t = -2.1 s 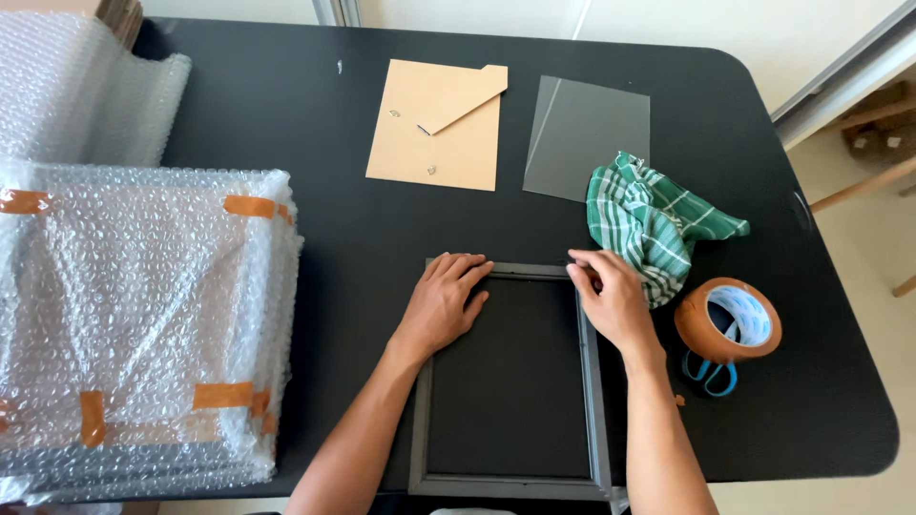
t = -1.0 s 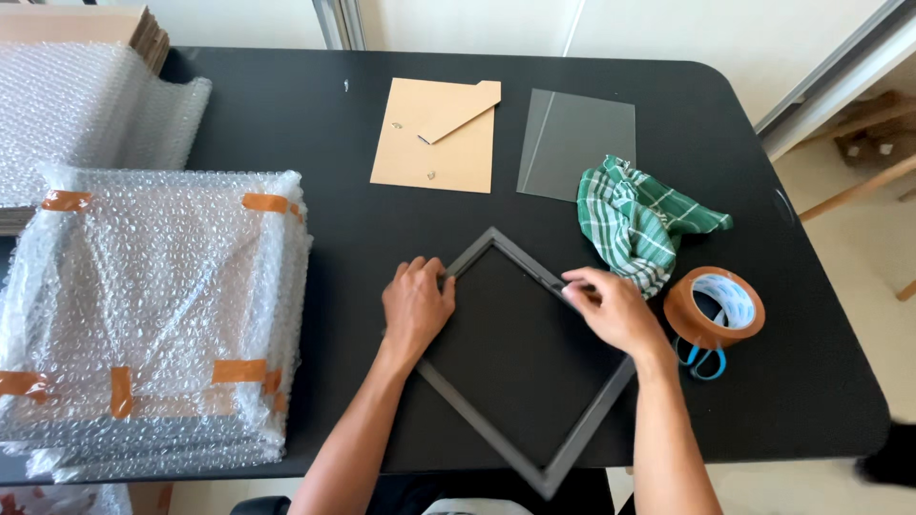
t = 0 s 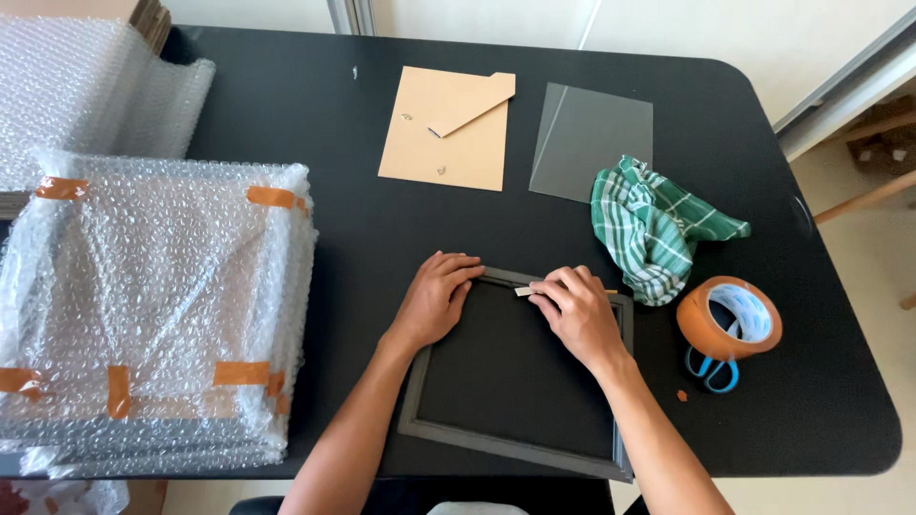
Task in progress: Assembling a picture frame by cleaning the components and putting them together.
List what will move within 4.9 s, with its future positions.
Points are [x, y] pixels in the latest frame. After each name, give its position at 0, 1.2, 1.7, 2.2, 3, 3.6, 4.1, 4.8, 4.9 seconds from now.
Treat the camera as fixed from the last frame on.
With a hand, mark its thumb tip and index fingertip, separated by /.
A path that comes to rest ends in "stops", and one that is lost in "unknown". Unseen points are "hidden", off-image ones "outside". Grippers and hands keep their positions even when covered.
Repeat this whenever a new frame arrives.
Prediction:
small wooden-handled brush: [565, 292] [549, 292] [549, 291] [549, 293] [543, 292] [544, 293] [544, 292] stops
left hand: [467, 283]/[483, 273] [462, 278]/[473, 276] [463, 280]/[476, 280] [463, 280]/[476, 281] [462, 279]/[477, 277] [470, 282]/[478, 272] [492, 291]/[484, 277] stops
right hand: [534, 296]/[535, 293] [521, 291]/[524, 293] [516, 294]/[524, 292] [515, 294]/[527, 295] [508, 292]/[515, 278] [511, 291]/[513, 278] stops

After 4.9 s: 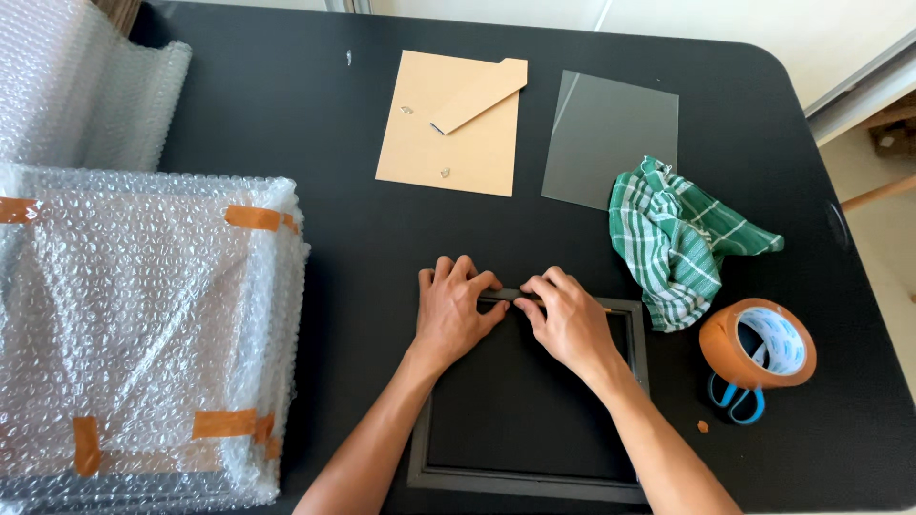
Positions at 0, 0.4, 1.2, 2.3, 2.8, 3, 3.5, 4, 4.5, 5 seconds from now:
dark gray picture frame: [532, 392] [531, 391] [529, 391] [525, 403] [518, 393] [517, 394] [499, 373] [503, 376] [488, 361] [502, 347]
small wooden-handled brush: [564, 308] [572, 308] [588, 309] hidden [688, 352] stops
left hand: [505, 305]/[491, 293] [505, 306]/[493, 295] [510, 304]/[491, 292] [487, 316]/[479, 297] [449, 324]/[438, 297] [451, 323]/[437, 301] [405, 355]/[394, 347] [403, 349]/[394, 344] [391, 323]/[392, 312] [426, 270]/[420, 261]
right hand: [521, 303]/[526, 295] [524, 303]/[526, 295] [550, 296]/[549, 290] [655, 326]/[667, 316] [587, 330]/[596, 292] [549, 315]/[550, 279] [534, 295]/[536, 270] [510, 297]/[510, 280] [533, 297]/[529, 280] [572, 330]/[581, 313]

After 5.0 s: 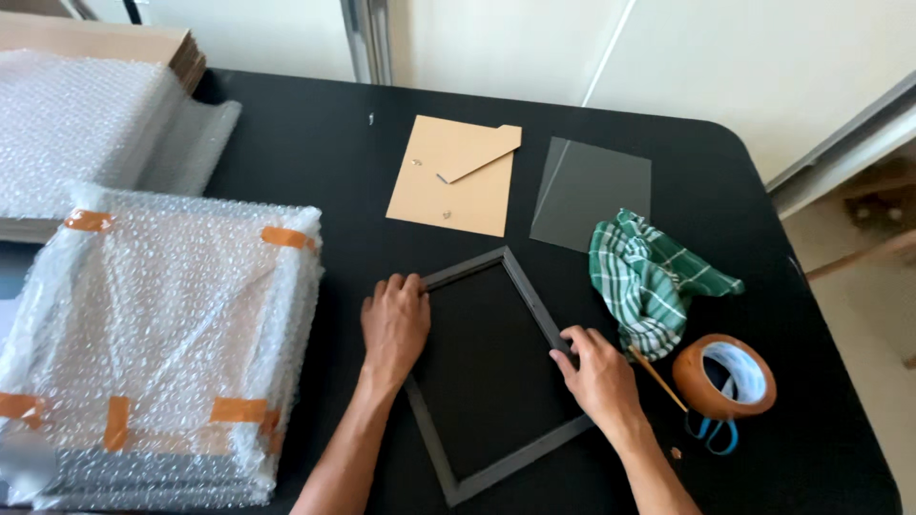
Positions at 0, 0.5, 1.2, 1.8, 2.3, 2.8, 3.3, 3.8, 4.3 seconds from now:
dark gray picture frame: [491, 369] [484, 368] [481, 349] [479, 347] [480, 348] [479, 345] [474, 347] [482, 345] [500, 347]
green plaid cloth: [650, 280] [650, 280] [650, 280] [650, 280] [650, 280] [650, 280] [650, 280] [638, 291] [588, 289]
left hand: [426, 296]/[421, 288] [421, 319]/[414, 304] [413, 310]/[413, 298] [413, 334]/[408, 305] [414, 333]/[407, 303] [418, 321]/[400, 301] [410, 312]/[399, 311] [417, 295]/[416, 273] [431, 296]/[429, 271]
right hand: [554, 356]/[563, 341] [553, 381]/[571, 382] [546, 321]/[554, 324] [543, 313]/[554, 314] [545, 318]/[551, 314] [547, 313]/[552, 314] [620, 283]/[642, 268] [655, 279]/[653, 286] [618, 264]/[618, 301]

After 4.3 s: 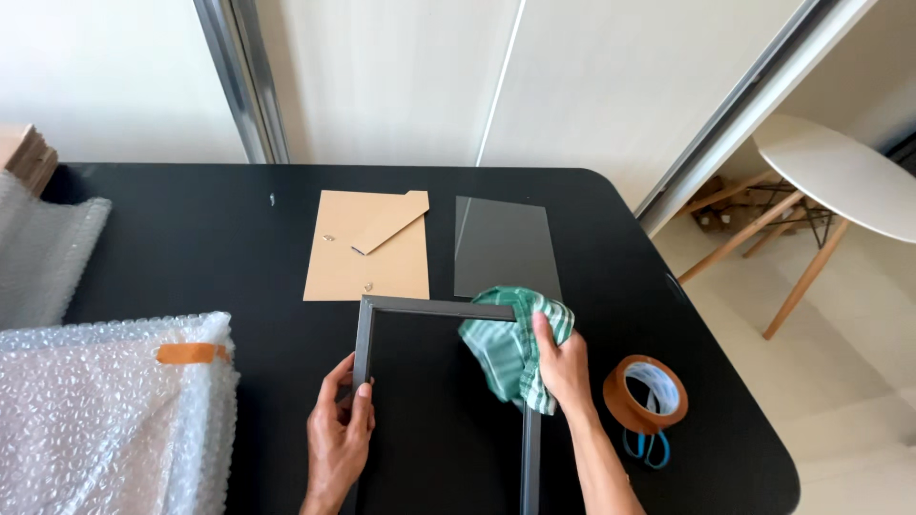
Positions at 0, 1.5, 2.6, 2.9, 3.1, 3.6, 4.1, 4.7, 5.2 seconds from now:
dark gray picture frame: [445, 422] [462, 435] [451, 404] [446, 362] [444, 364] [435, 358] [444, 346] [453, 291] [445, 280]
green plaid cloth: [515, 340] [518, 331] [444, 303] [444, 274] [431, 296] [374, 288] [385, 356] [457, 310] [368, 394]
left hand: [365, 386]/[358, 358] [381, 392]/[375, 357] [361, 380]/[356, 341] [363, 354]/[355, 313] [358, 367]/[348, 326] [357, 366]/[344, 327] [354, 360]/[348, 324] [328, 302]/[319, 257] [312, 299]/[297, 257]
right hand: [538, 316]/[545, 351] [508, 326]/[525, 320] [394, 306]/[390, 267] [404, 253]/[416, 223] [377, 295]/[364, 252] [365, 307]/[331, 269] [371, 318]/[376, 304] [501, 288]/[520, 263] [337, 363]/[330, 339]

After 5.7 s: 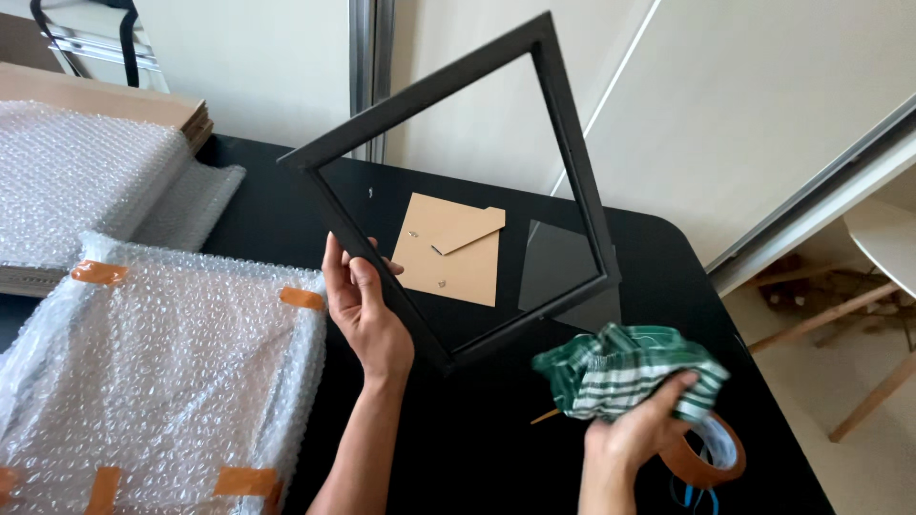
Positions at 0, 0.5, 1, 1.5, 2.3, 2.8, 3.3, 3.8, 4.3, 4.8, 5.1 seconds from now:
dark gray picture frame: [465, 200] [496, 221] [506, 214] [518, 232] [537, 264] [453, 318] [454, 413] [460, 445] [485, 451] [490, 449] [487, 461]
small wooden-handled brush: [551, 415] [551, 415] [551, 415] [551, 415] [551, 415] [551, 415] [551, 415] [592, 409] [586, 379] stops
green plaid cloth: [630, 372] [505, 367] [500, 380] [578, 356] [617, 352] [666, 365] [672, 379] stops
left hand: [357, 262]/[336, 230] [390, 276]/[374, 250] [413, 272]/[412, 236] [416, 269]/[421, 233] [431, 270]/[446, 236] [363, 344]/[374, 317] [376, 445]/[382, 415] [387, 467]/[394, 443] outside outside [500, 462]/[503, 463]
right hand: [688, 371]/[693, 383] [535, 342]/[533, 333] [542, 337]/[529, 367] [634, 320]/[605, 323] [639, 304]/[633, 316] [709, 351]/[724, 332] [590, 415]/[577, 395] [576, 405]/[575, 390] [553, 407]/[549, 388] [531, 383]/[523, 367] [543, 361]/[545, 342]

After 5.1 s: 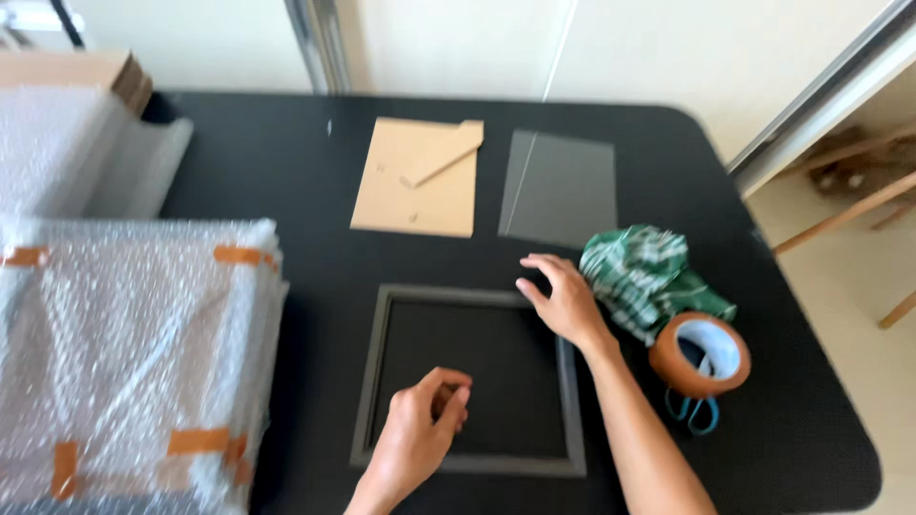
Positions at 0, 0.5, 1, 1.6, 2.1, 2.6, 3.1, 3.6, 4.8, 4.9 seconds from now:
green plaid cloth: [646, 278] [646, 278] [646, 278] [646, 278] [646, 278] [655, 255] [427, 292] [473, 226] [499, 218] [494, 208]
clear glass pane: [560, 189] [560, 189] [560, 200] [575, 185] [475, 236] [460, 259] [441, 259] [446, 277] stops
left hand: [464, 390]/[471, 391] [528, 238]/[505, 217] [518, 211]/[492, 209] [505, 212]/[504, 194] [410, 268]/[421, 247] [378, 295]/[400, 274] [382, 292]/[395, 275] [377, 295]/[396, 280] stops
right hand: [521, 282]/[523, 262] [588, 240]/[620, 231] [600, 223]/[624, 226] [630, 242]/[636, 225] [659, 253]/[672, 239] [666, 261]/[671, 220] [447, 307]/[408, 272] [462, 246]/[437, 210] [467, 203]/[460, 178] [464, 197]/[451, 162]

